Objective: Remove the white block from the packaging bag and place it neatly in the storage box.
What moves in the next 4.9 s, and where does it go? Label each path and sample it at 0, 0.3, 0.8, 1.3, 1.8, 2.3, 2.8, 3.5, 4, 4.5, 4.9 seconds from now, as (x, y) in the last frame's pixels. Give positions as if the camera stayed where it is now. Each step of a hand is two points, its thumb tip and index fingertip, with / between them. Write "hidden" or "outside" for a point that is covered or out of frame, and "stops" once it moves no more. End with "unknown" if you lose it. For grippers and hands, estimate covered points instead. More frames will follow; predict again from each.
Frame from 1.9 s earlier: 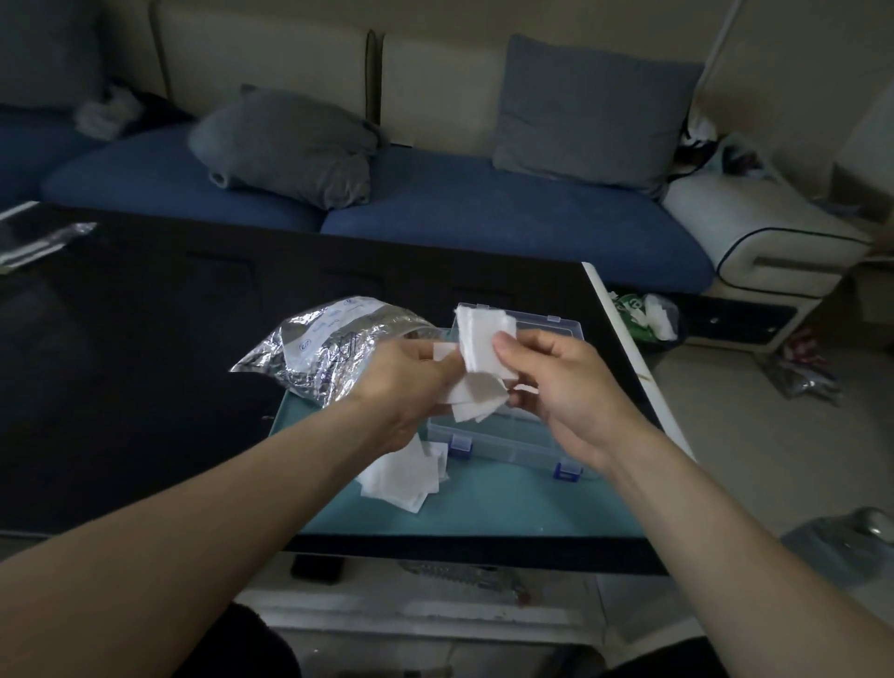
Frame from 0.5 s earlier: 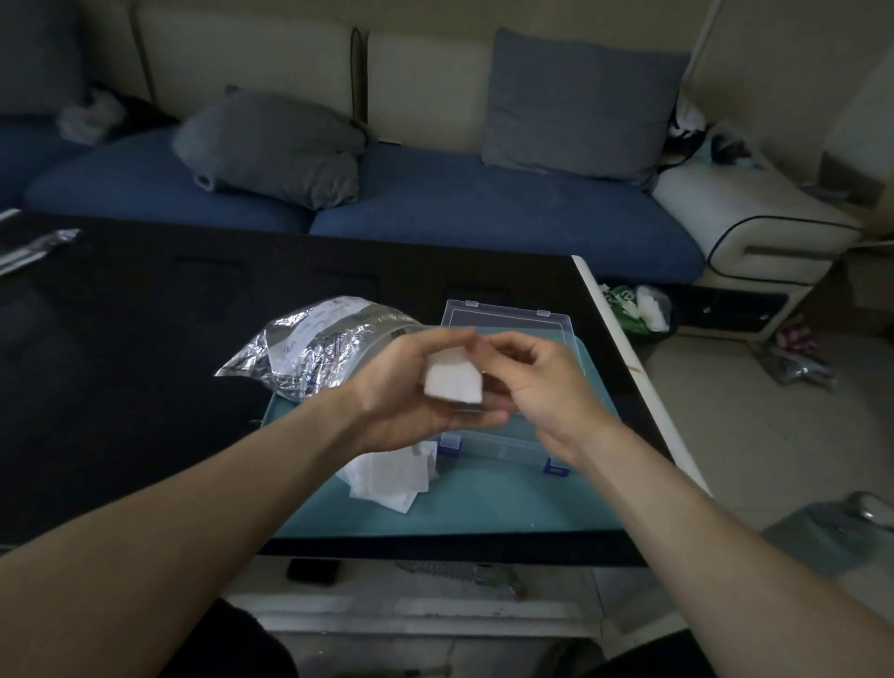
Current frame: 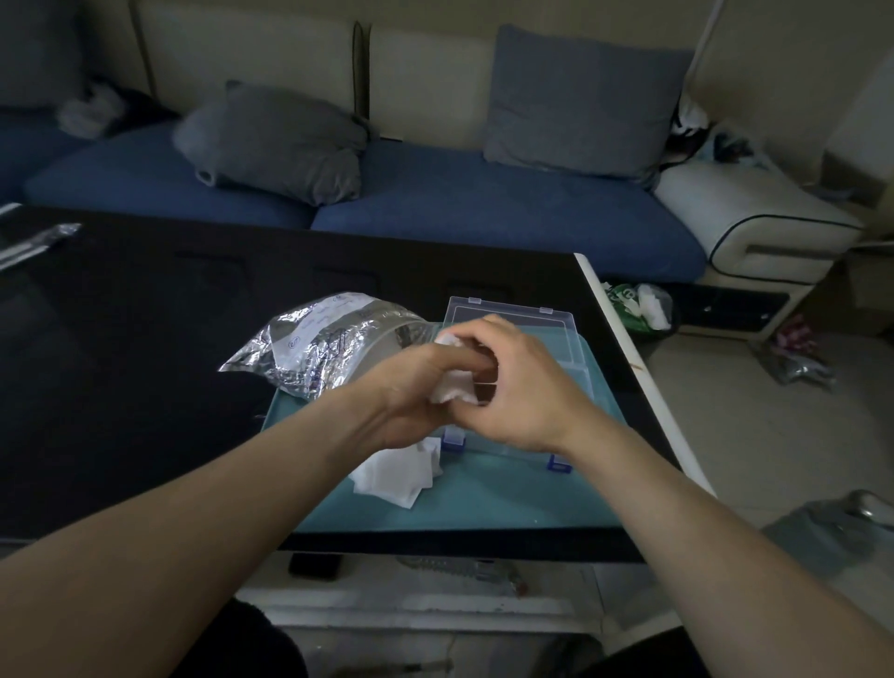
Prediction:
stack of white pads: (454, 375) (441, 396) (558, 333) (526, 378) (508, 379) (501, 351) (504, 371) (508, 377) (500, 371) (514, 388) (514, 388)
left hand: (494, 370)/(502, 366) (484, 414)/(483, 403) (476, 396)/(489, 382) (475, 421)/(488, 421) (463, 396)/(443, 414) (396, 452)/(366, 441) (404, 474)/(385, 431) (406, 479)/(388, 431) (407, 480)/(391, 435) (403, 480)/(403, 441) (389, 484)/(390, 442)
right hand: (441, 406)/(436, 335) (466, 422)/(443, 369) (579, 328)/(572, 315) (525, 366)/(538, 356) (513, 386)/(513, 375) (521, 341)/(504, 335) (530, 352)/(516, 348) (518, 352)/(520, 353) (504, 380)/(510, 350) (405, 509)/(420, 459) (398, 495)/(424, 472)

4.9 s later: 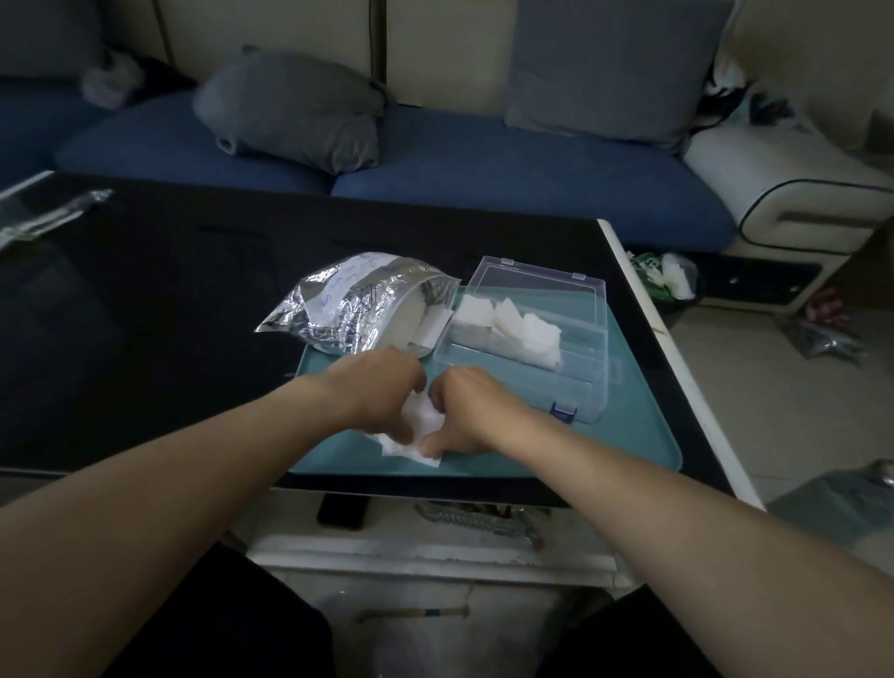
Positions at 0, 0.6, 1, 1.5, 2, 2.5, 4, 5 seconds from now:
stack of white pads: (415, 426) (475, 330) (485, 328) (496, 311) (512, 307) (493, 329) (518, 314) (486, 317)
left hand: (415, 434)/(415, 396) (492, 348)/(467, 316) (480, 329)/(480, 321) (481, 320)/(475, 311) (497, 294)/(503, 303) (477, 304)/(482, 322) (491, 308)/(485, 318) (481, 307)/(481, 306)
right hand: (423, 444)/(448, 423) (484, 332)/(477, 313) (496, 324)/(510, 307) (516, 297)/(531, 298) (495, 308)/(534, 304) (502, 331)/(499, 315) (522, 316)/(517, 313) (497, 332)/(514, 319)

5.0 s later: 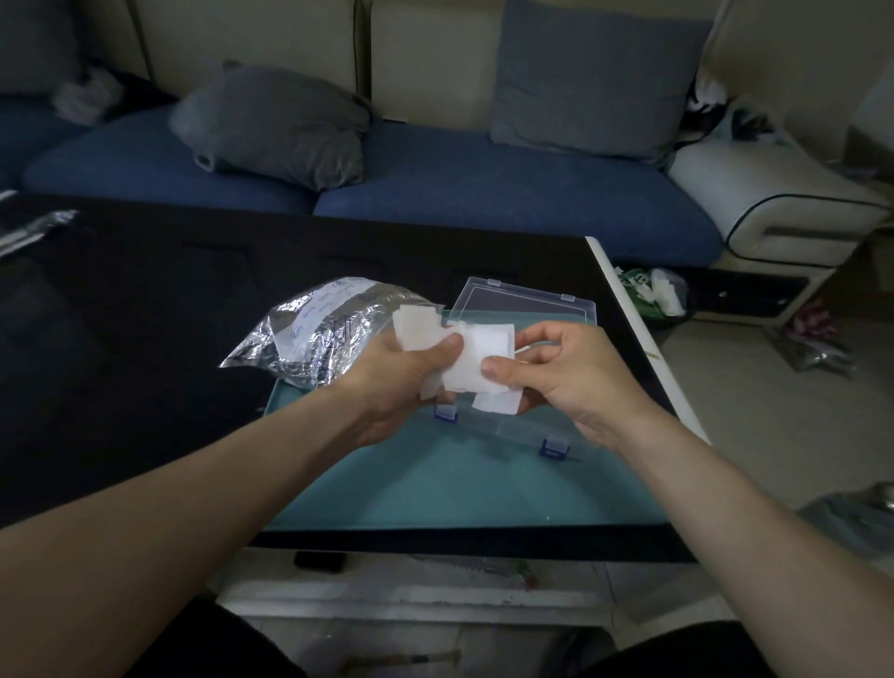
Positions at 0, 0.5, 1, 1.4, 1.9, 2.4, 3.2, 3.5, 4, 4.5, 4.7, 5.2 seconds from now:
stack of white pads: (468, 356) (456, 343) (471, 338) (476, 368) (456, 358) (482, 353) (494, 355) (488, 353) (493, 350) (492, 341) (488, 332) (498, 334)
left hand: (463, 340)/(464, 338) (459, 327)/(457, 340) (456, 330)/(450, 334) (486, 319)/(516, 350) (463, 354)/(461, 344) (487, 353)/(493, 344) (481, 345)/(513, 344) (488, 351)/(501, 343) (497, 349)/(505, 344) (484, 349)/(487, 337) (477, 339)/(477, 326) (474, 325)/(487, 337)
right hand: (481, 369)/(499, 353) (488, 353)/(496, 343) (522, 343)/(530, 331) (489, 362)/(494, 341) (526, 375)/(530, 345) (507, 385)/(512, 350) (527, 362)/(534, 352) (519, 373)/(518, 354) (517, 362)/(510, 339) (550, 335)/(547, 338) (530, 340)/(525, 340) (529, 338)/(533, 320)

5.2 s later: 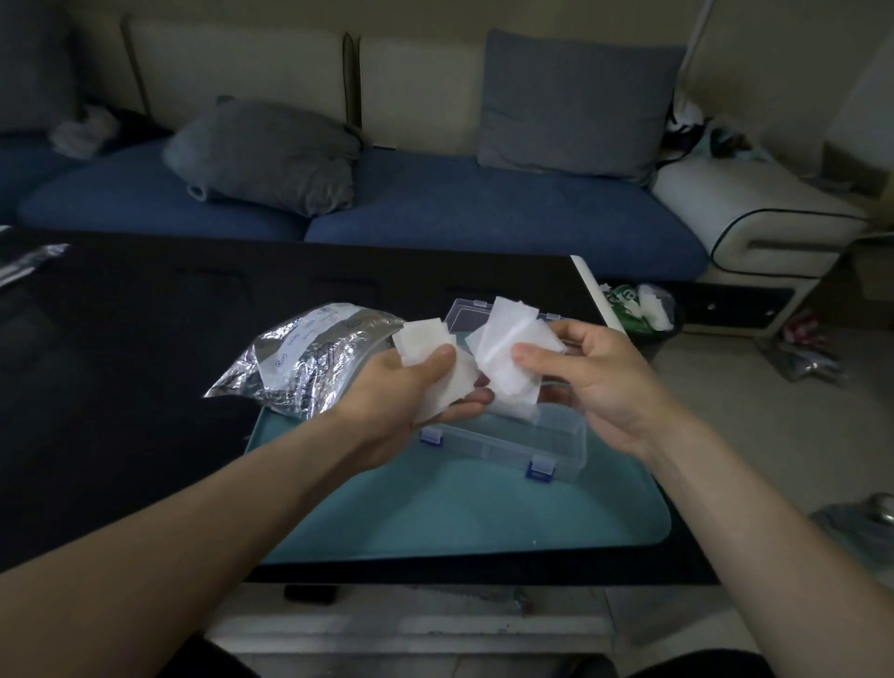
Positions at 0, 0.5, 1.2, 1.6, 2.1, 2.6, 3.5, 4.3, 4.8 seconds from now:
stack of white pads: (478, 358) (455, 377) (444, 401) (450, 393) (442, 385) (442, 399) (477, 394) (426, 376) (395, 411)
left hand: (453, 349)/(467, 360) (479, 378)/(501, 397) (489, 383)/(506, 383) (488, 368)/(502, 366) (475, 356)/(487, 356) (485, 402)/(501, 385) (531, 455)/(529, 423) (475, 349)/(486, 375) (446, 428)/(438, 426)
right hand: (507, 361)/(511, 343) (453, 439)/(463, 320) (430, 453)/(423, 320) (437, 443)/(441, 319) (435, 450)/(441, 327) (441, 457)/(431, 337) (476, 366)/(479, 363) (447, 376)/(440, 299) (411, 400)/(390, 337)

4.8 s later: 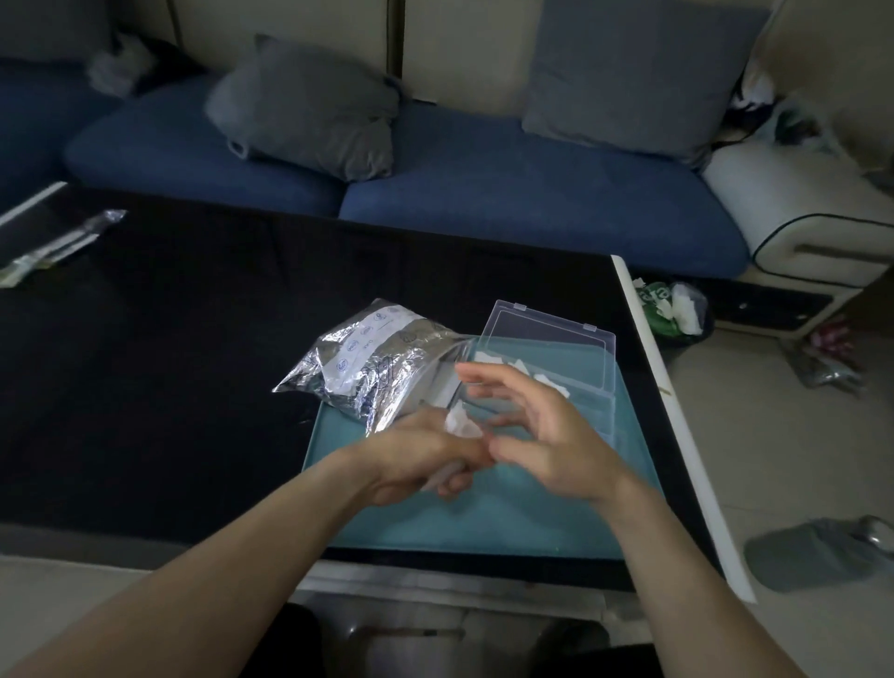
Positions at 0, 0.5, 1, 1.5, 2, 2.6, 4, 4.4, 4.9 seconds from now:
stack of white pads: (454, 440) (460, 417) (456, 435) (465, 442) (475, 439) (472, 436) (491, 425) (492, 430) (467, 426)
left hand: (500, 463)/(490, 456) (498, 447)/(492, 444) (490, 388)/(510, 417) (510, 429)/(518, 426) (516, 443)/(519, 426) (516, 439)/(513, 418) (504, 399)/(519, 409) (492, 428)/(506, 417) (509, 422)/(512, 419)
right hand: (474, 440)/(455, 377) (521, 361)/(512, 358) (472, 420)/(476, 370) (446, 489)/(459, 392) (447, 488)/(458, 398) (446, 484)/(457, 365) (456, 466)/(496, 406) (469, 495)/(487, 427) (457, 465)/(471, 392)

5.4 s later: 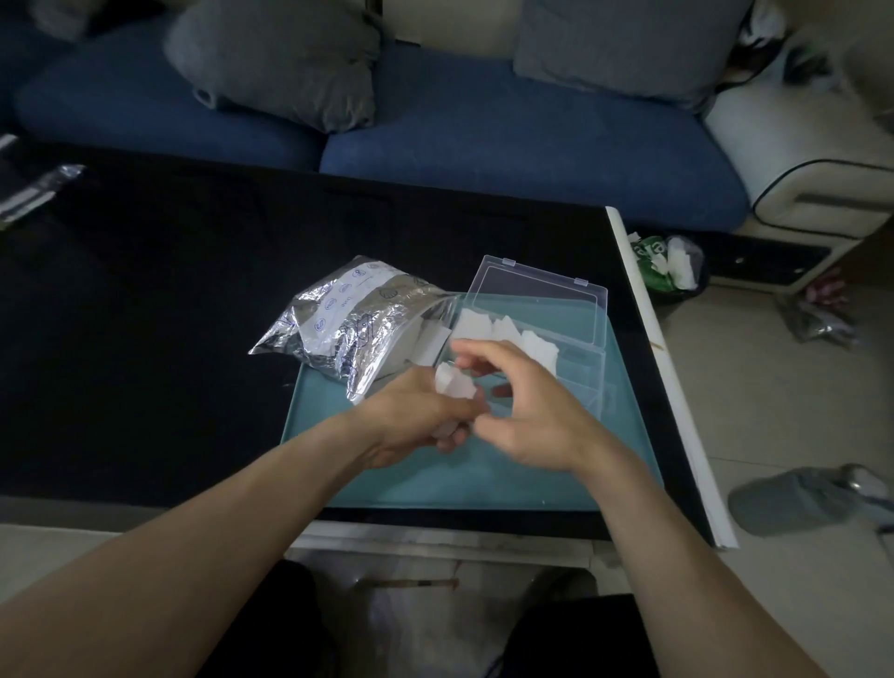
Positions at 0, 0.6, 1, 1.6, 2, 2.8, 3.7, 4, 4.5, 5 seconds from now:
stack of white pads: (453, 393) (563, 338) (541, 349) (525, 362) (521, 362) (529, 361) (529, 361) (529, 361) (529, 361) hidden
bunch of white pads: hidden hidden hidden hidden hidden hidden hidden (375, 361) (423, 308) (450, 292)
silver foil packaging bag: (355, 322) (355, 322) (355, 322) (355, 322) (355, 322) (363, 319) (360, 345) (359, 345) (350, 342) (318, 327)
clear plastic storage box: (529, 348) (529, 348) (533, 349) (518, 360) stops
left hand: (490, 419)/(484, 409) (490, 364)/(503, 334) (496, 374)/(498, 357) (494, 377)/(478, 380) (497, 376)/(487, 370) (348, 297)/(358, 311) (355, 302)/(358, 321) (353, 299)/(354, 316) (362, 297)/(361, 300) (435, 296)/(427, 301)
right hand: (466, 415)/(451, 350) (573, 333)/(567, 322) (548, 335)/(562, 331) (519, 372)/(529, 343) (526, 365)/(526, 342) (406, 377)/(402, 317) (371, 358)/(363, 329) (387, 347)/(377, 345) (439, 304)/(444, 304) (462, 300)/(458, 301)

